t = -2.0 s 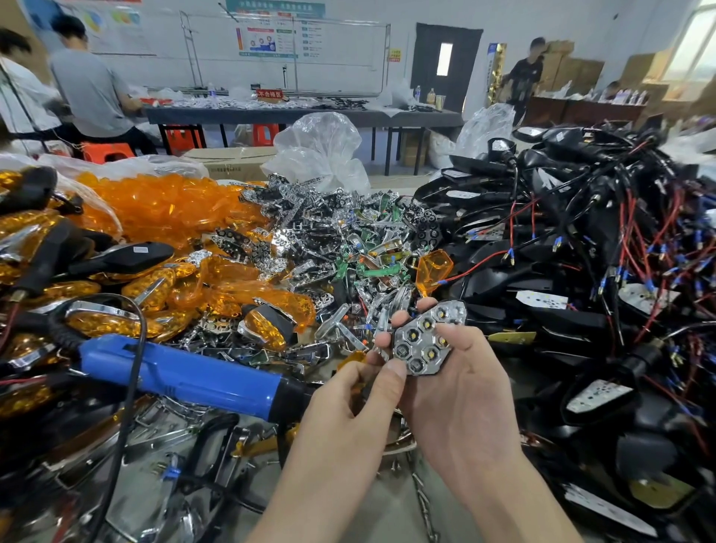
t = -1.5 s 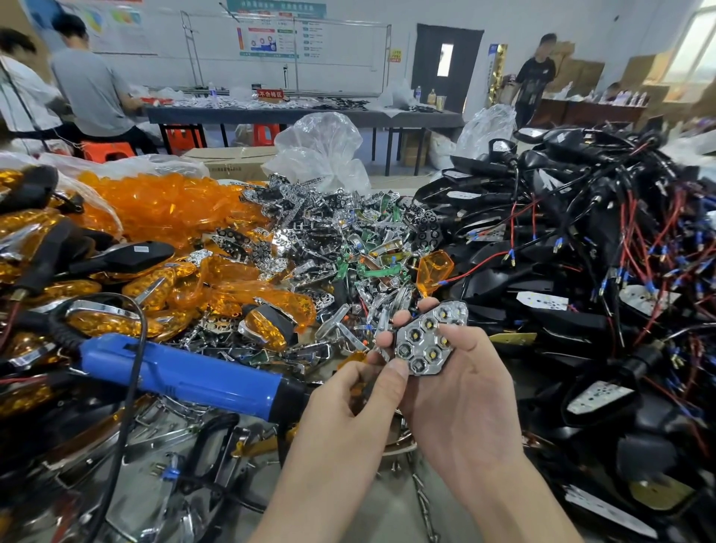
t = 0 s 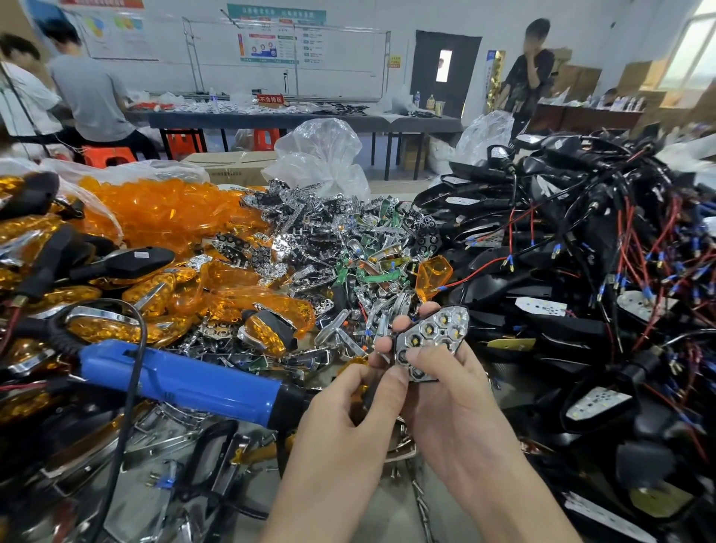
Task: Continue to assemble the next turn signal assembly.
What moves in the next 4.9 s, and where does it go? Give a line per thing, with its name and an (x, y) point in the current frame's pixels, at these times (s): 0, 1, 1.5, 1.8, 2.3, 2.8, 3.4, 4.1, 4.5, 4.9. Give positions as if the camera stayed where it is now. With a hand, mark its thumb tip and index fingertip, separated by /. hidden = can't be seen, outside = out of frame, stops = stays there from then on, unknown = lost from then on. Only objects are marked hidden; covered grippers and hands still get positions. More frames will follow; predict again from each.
black turn signal housing with chrome LED reflector and cable: (431, 341) (429, 341) (427, 339) (423, 341) (423, 343) (436, 342) (445, 339) (454, 340) (462, 337) (468, 339)
left hand: (401, 373)/(405, 378) (398, 368)/(405, 375) (394, 362)/(398, 386) (390, 360)/(388, 384) (389, 368)/(383, 393) (396, 374)/(404, 380) (406, 382)/(416, 370) (402, 393)/(405, 368) (393, 392)/(389, 387) (386, 390)/(384, 398)
right hand: (400, 356)/(409, 311) (398, 353)/(406, 314) (397, 351)/(402, 309) (393, 355)/(396, 313) (394, 356)/(395, 313) (412, 336)/(420, 310) (423, 331)/(432, 306) (449, 316)/(445, 299) (494, 301)/(469, 303) (476, 318)/(474, 306)

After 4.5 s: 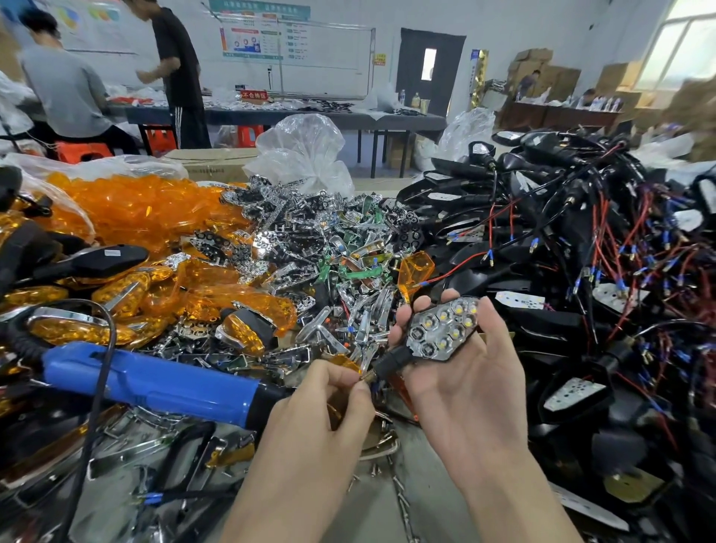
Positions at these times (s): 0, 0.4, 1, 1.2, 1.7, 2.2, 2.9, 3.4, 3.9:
black turn signal housing with chrome LED reflector and cable: (440, 330) (445, 332) (448, 333) (445, 334) (392, 347) (372, 351) (371, 353) (375, 355) (368, 362)
left hand: (371, 387)/(367, 382) (365, 385)/(363, 393) (364, 381)/(366, 391) (361, 381)/(366, 386) (369, 371)/(373, 345) (368, 370)/(375, 352) (372, 370)/(369, 325) (346, 354)/(377, 347) (371, 375)/(383, 374)
right hand: (471, 294)/(446, 296) (453, 310)/(451, 298) (447, 323)/(452, 299) (443, 324)/(448, 301) (388, 345)/(383, 316) (376, 327)/(353, 316) (386, 329)/(353, 305) (411, 315)/(348, 307) (370, 327)/(349, 335)

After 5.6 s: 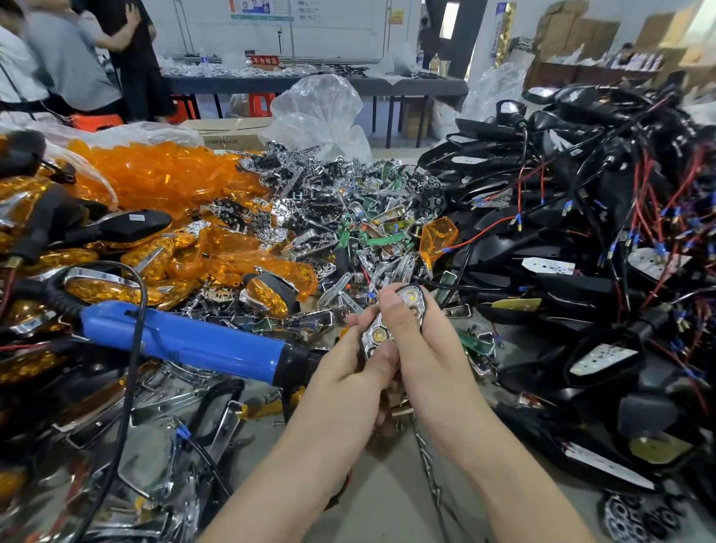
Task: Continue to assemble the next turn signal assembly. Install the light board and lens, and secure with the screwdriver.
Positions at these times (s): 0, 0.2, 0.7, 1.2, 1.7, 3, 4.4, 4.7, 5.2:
black turn signal housing with chrome LED reflector and cable: (392, 322) (413, 317) (477, 323) (439, 329) (435, 336) (417, 322) (426, 313) (420, 316) (411, 320)
amber lens: hidden (354, 332) (377, 337) (362, 341) (358, 354) (376, 304) (367, 341) (369, 337) (387, 318)
left hand: (392, 335)/(390, 297) (405, 331)/(424, 325) (375, 328)/(386, 329) (362, 378)/(374, 358) (350, 447)/(350, 412) (370, 346)/(388, 321) (401, 375)/(377, 315) (403, 372)/(383, 322) (403, 359)/(400, 314)
right hand: (384, 301)/(367, 299) (405, 290)/(393, 288) (476, 275)/(474, 271) (427, 281)/(429, 279) (424, 293)/(421, 287) (383, 291)/(385, 283) (415, 301)/(416, 271) (405, 305)/(403, 278) (396, 284)/(376, 270)

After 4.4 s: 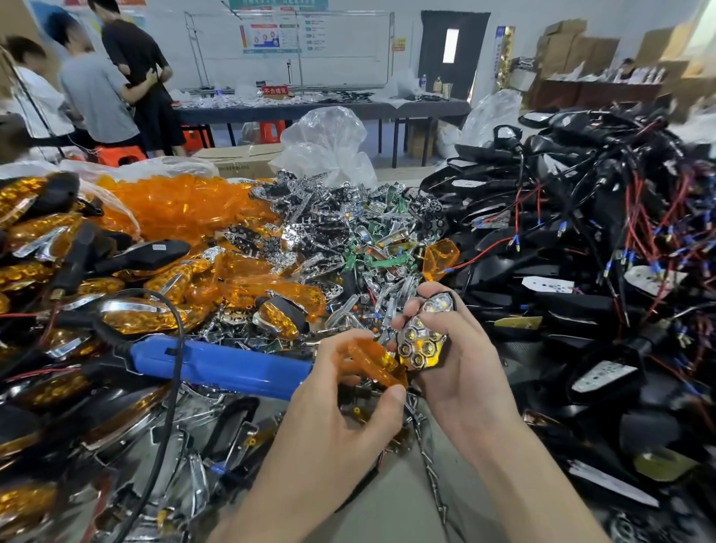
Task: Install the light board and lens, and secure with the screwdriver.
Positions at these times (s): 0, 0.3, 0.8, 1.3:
black turn signal housing with chrome LED reflector and cable: (425, 336) (419, 338) (411, 342) (409, 345)
amber lens: (370, 363) (372, 360) (388, 341) (391, 339)
left hand: (403, 396)/(379, 338) (404, 393)/(385, 345) (404, 380)/(400, 337) (409, 384)/(399, 336)
right hand: (415, 324)/(415, 296) (406, 329)/(402, 303) (396, 309)/(378, 296) (418, 301)/(380, 298)

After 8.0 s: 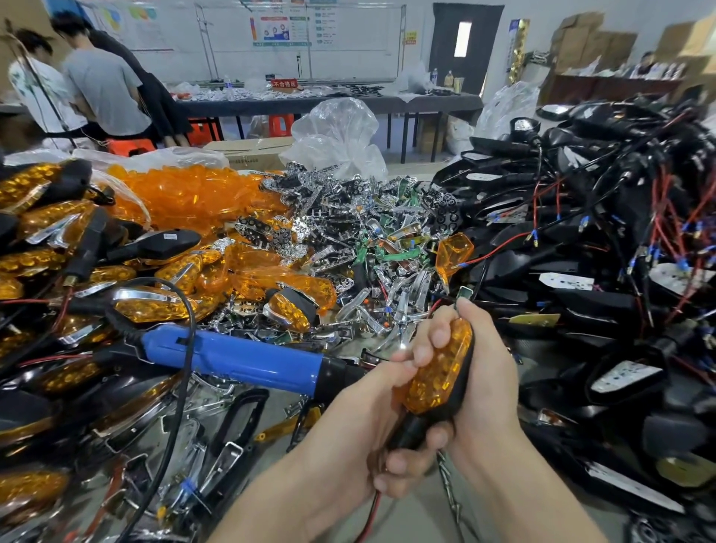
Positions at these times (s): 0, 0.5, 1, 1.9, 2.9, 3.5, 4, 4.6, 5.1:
black turn signal housing with chrome LED reflector and cable: (442, 381) (432, 364) (420, 344) (462, 342) (451, 342) (429, 343) (420, 345) (419, 347) (416, 349)
amber lens: (437, 367) (430, 351) (421, 332) (464, 332) (452, 331) (427, 333) (416, 334) (415, 338) (412, 340)
chrome trim piece: hidden hidden hidden (399, 435) (380, 325) (396, 325) (394, 330) (394, 335) (390, 334)

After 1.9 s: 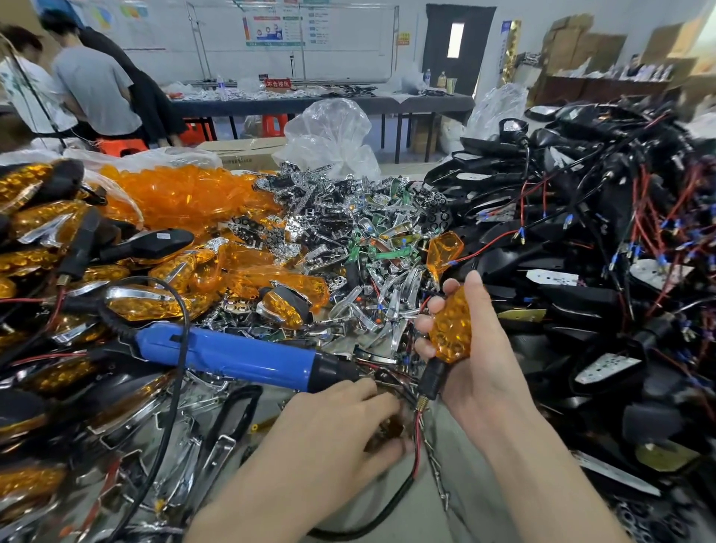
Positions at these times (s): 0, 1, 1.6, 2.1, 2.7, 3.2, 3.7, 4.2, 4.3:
black turn signal housing with chrome LED reflector and cable: (450, 336) (439, 335) (418, 337) (409, 338) (409, 341) (405, 343) (408, 341) stops
amber lens: (452, 326) (440, 325) (417, 327) (406, 328) (404, 332) (401, 334) (406, 333) (413, 333) (413, 333)
chrome trim piece: (389, 425) (370, 319) (385, 319) (384, 324) (384, 329) (380, 328) (387, 341) (393, 339) (394, 339)
left hand: (415, 445)/(409, 399) (353, 337)/(374, 319) (381, 345)/(386, 321) (376, 349)/(390, 317) (381, 358)/(390, 334) (375, 358)/(385, 335) (392, 366)/(398, 332) (394, 365)/(403, 322) (393, 361)/(403, 324)
right hand: (464, 270)/(437, 286) (470, 274)/(418, 287) (438, 279)/(400, 293) (430, 288)/(392, 294) (429, 291)/(392, 296) (417, 291)/(384, 299) (385, 302)/(387, 302) (391, 308)/(392, 298) (394, 306)/(394, 299)

